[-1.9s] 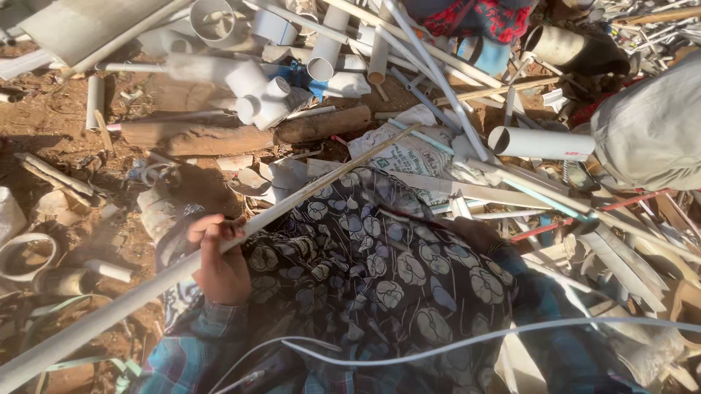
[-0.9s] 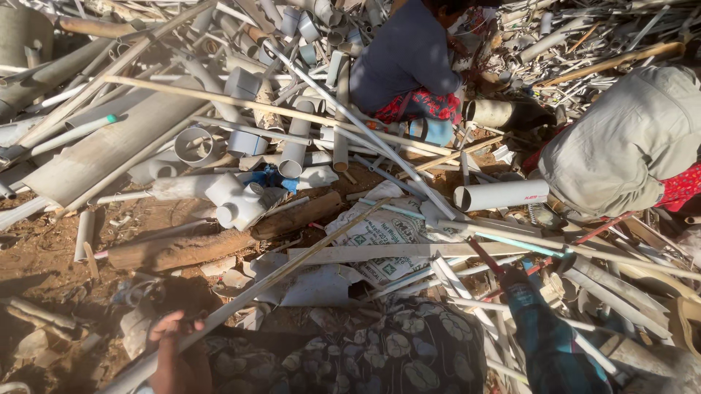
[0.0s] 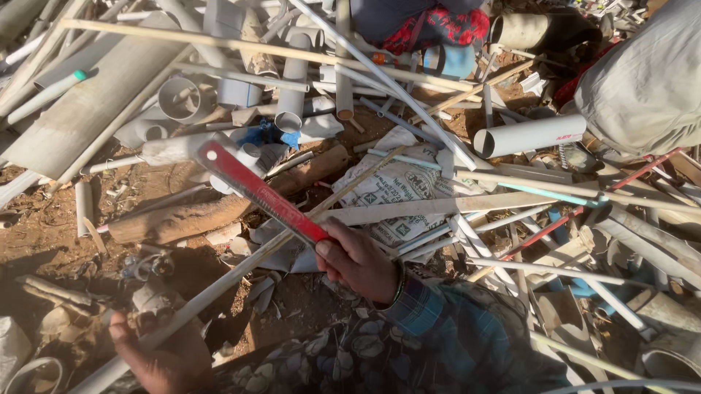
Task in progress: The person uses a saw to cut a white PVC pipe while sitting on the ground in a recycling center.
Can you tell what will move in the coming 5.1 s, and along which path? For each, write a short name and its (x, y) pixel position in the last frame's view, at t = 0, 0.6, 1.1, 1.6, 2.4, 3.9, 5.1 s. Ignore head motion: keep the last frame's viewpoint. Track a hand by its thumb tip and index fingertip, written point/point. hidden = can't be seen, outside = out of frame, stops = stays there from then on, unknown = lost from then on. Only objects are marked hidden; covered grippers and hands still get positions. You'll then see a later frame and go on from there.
long white PVC pipe: (197, 304) (209, 312) (207, 316) (213, 303) (220, 302) (223, 294) (236, 304)
red hacksaw blade: (268, 199) (258, 304) (287, 277) (305, 247) (304, 257) (356, 212) (335, 212)
left hand: (115, 329)/(128, 316) (139, 345)/(160, 325) (139, 357)/(159, 328) (151, 336)/(169, 315) (159, 332)/(174, 311) (172, 314)/(183, 298) (211, 313)/(208, 301)
right hand: (324, 246)/(310, 237) (301, 321)/(302, 315) (321, 300)/(321, 285) (329, 271)/(335, 269) (328, 280)/(328, 271) (360, 236)/(369, 232) (365, 239)/(366, 223)

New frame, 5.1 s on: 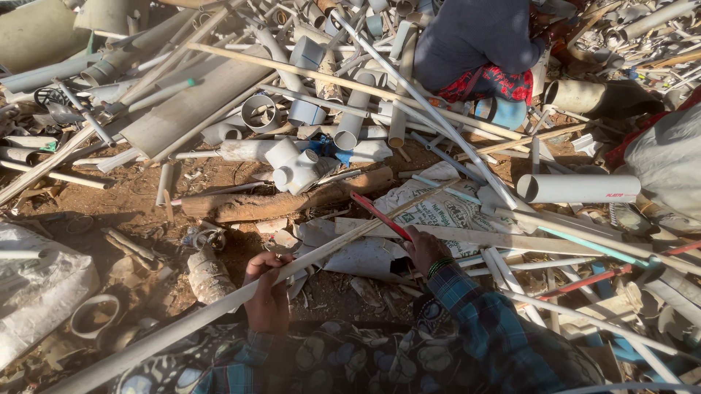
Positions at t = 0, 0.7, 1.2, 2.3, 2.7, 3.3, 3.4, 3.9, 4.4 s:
long white PVC pipe: (292, 267) (305, 259) (306, 256) (301, 254) (297, 251) stops
red hacksaw blade: (381, 217) (362, 261) (401, 235) (367, 231) (393, 223) (339, 253) (347, 250) (369, 233) (384, 226)
left hand: (272, 271)/(271, 260) (265, 265)/(276, 260) (266, 263)/(277, 256) (259, 262)/(273, 256) (253, 262)/(266, 254) (252, 258)/(264, 253) (249, 259)/(259, 252) (257, 258)/(270, 253) (257, 258)/(267, 254)
right hand: (406, 245)/(409, 231) (382, 294)/(386, 288) (409, 260)/(412, 269) (390, 262)/(390, 267) (401, 247)/(403, 262) (376, 273)/(373, 284) (374, 274)/(372, 281) (393, 255)/(401, 274) (404, 246)/(407, 263)

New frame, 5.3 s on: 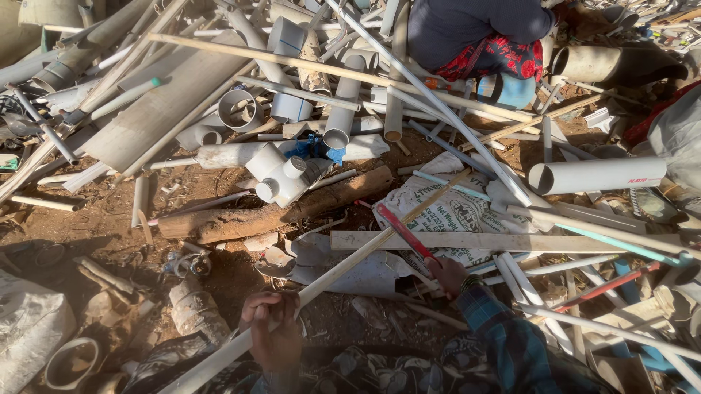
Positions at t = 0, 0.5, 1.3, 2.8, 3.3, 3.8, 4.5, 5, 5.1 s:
long white PVC pipe: (307, 295) (312, 296) (313, 295) (319, 298) (323, 300) (315, 300) (301, 301) stops
red hacksaw blade: (406, 234) (428, 233) (362, 265) (408, 236) (403, 237) (357, 265) (391, 247) (401, 241) (369, 252)
left hand: (263, 310)/(276, 301) (268, 310)/(284, 300) (266, 309)/(279, 300) (279, 321)/(296, 312) (282, 319)/(300, 312) (270, 311)/(285, 304) (257, 308)/(266, 300) stops
right hand: (424, 259)/(432, 278) (443, 251)/(449, 270) (396, 290)/(396, 308) (425, 261)/(426, 274) (416, 267)/(417, 279) (387, 298)/(385, 307) (402, 280)/(402, 289) (410, 272)/(410, 286) (394, 284)/(392, 295)

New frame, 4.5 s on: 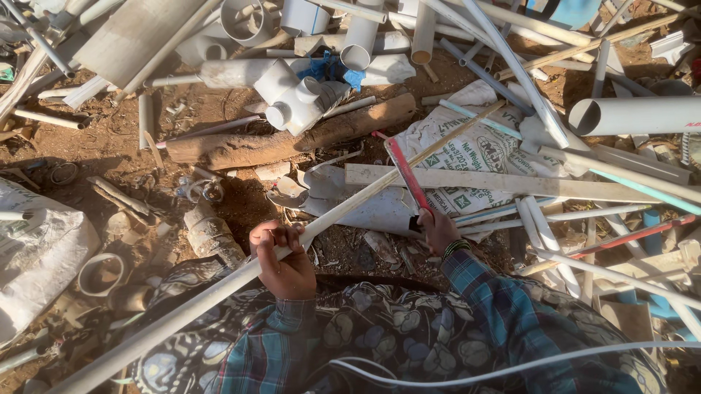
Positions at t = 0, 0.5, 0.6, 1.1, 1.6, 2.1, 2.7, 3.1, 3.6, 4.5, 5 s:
long white PVC pipe: (311, 231) (313, 230) (313, 231) (317, 230) (317, 229) (310, 231) (312, 230) (314, 229) (331, 234) (302, 231) (296, 234)
red hacksaw blade: (409, 177) (420, 172) (385, 182) (376, 182) (352, 201) (335, 228) (388, 176) (362, 198) (397, 161) (369, 183) (368, 196)
left hand: (265, 237)/(274, 229) (265, 234)/(274, 229) (267, 236)/(275, 229) (270, 235)/(279, 229) (269, 236)/(280, 230) (266, 235)/(273, 227) (268, 236)/(278, 229) (269, 240)/(279, 233) (298, 258)/(316, 250) (257, 236)/(262, 228) (255, 236)/(259, 229)
right hand: (418, 212)/(417, 221) (428, 204)/(426, 218) (410, 217)/(406, 227) (405, 218)/(402, 223) (387, 235)/(383, 233) (380, 247)/(378, 246) (406, 210)/(405, 226) (386, 226)/(387, 230) (417, 194)/(414, 209) (391, 212)/(396, 214) (390, 217)/(395, 220)

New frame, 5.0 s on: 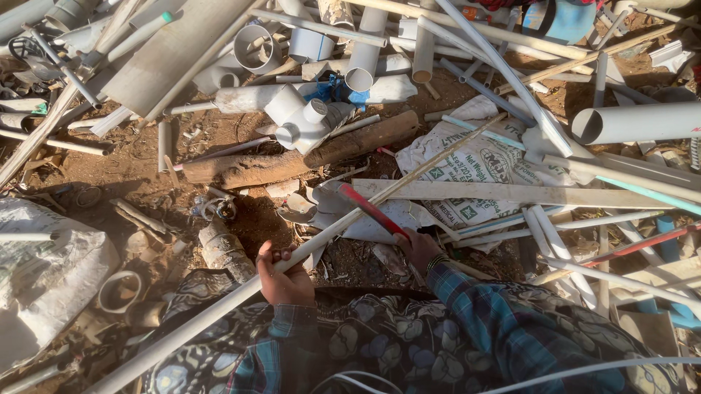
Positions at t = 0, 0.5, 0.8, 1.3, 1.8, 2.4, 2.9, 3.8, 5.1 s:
long white PVC pipe: (303, 251) (301, 251) (304, 251) (305, 251) (305, 252) (306, 253) (315, 245) (322, 243) (294, 250)
red hacksaw blade: (375, 212) (364, 211) (411, 188) (421, 185) (396, 185) (333, 230) (350, 213) (363, 198) (392, 190)
left hand: (263, 252)/(268, 246) (262, 252)/(269, 244) (266, 250)/(272, 241) (266, 253)/(271, 244) (266, 255)/(270, 248) (267, 256)/(271, 248) (267, 254)/(274, 244) (273, 257)/(283, 249) (252, 255)/(245, 247)
right hand: (396, 233)/(402, 236) (387, 235)/(392, 233) (412, 219)/(416, 221) (426, 212)/(424, 229) (413, 220)/(418, 238) (375, 262)/(381, 270) (388, 246)/(394, 247) (393, 246)/(393, 245) (405, 223)/(416, 228)

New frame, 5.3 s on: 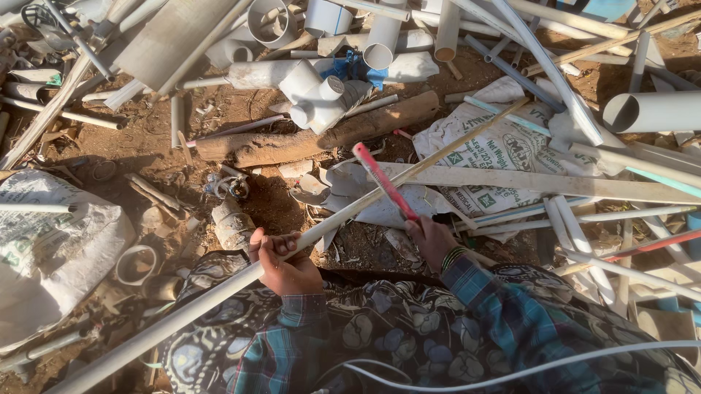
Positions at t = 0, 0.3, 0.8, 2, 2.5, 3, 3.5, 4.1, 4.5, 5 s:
long white PVC pipe: (309, 238) (313, 238) (311, 236) (315, 236) (316, 235) (315, 235) (325, 228) (318, 231) stops
red hacksaw blade: (387, 185) (412, 175) (406, 195) (379, 220) (365, 225) (387, 202) (399, 186) (355, 218) (418, 178) (399, 189)
left hand: (267, 241)/(262, 231) (268, 244)/(267, 235) (269, 239)/(266, 230) (278, 239)/(274, 230) (272, 240)/(271, 231) (271, 237)/(272, 230) stops
right hand: (409, 223)/(417, 228) (419, 209)/(428, 218) (421, 235)/(429, 234) (412, 248)/(419, 248) (404, 258)/(406, 244) (414, 237)/(417, 236) (422, 225)/(425, 236) (399, 259)/(397, 247) (437, 214)/(437, 232) (426, 228)/(425, 240)

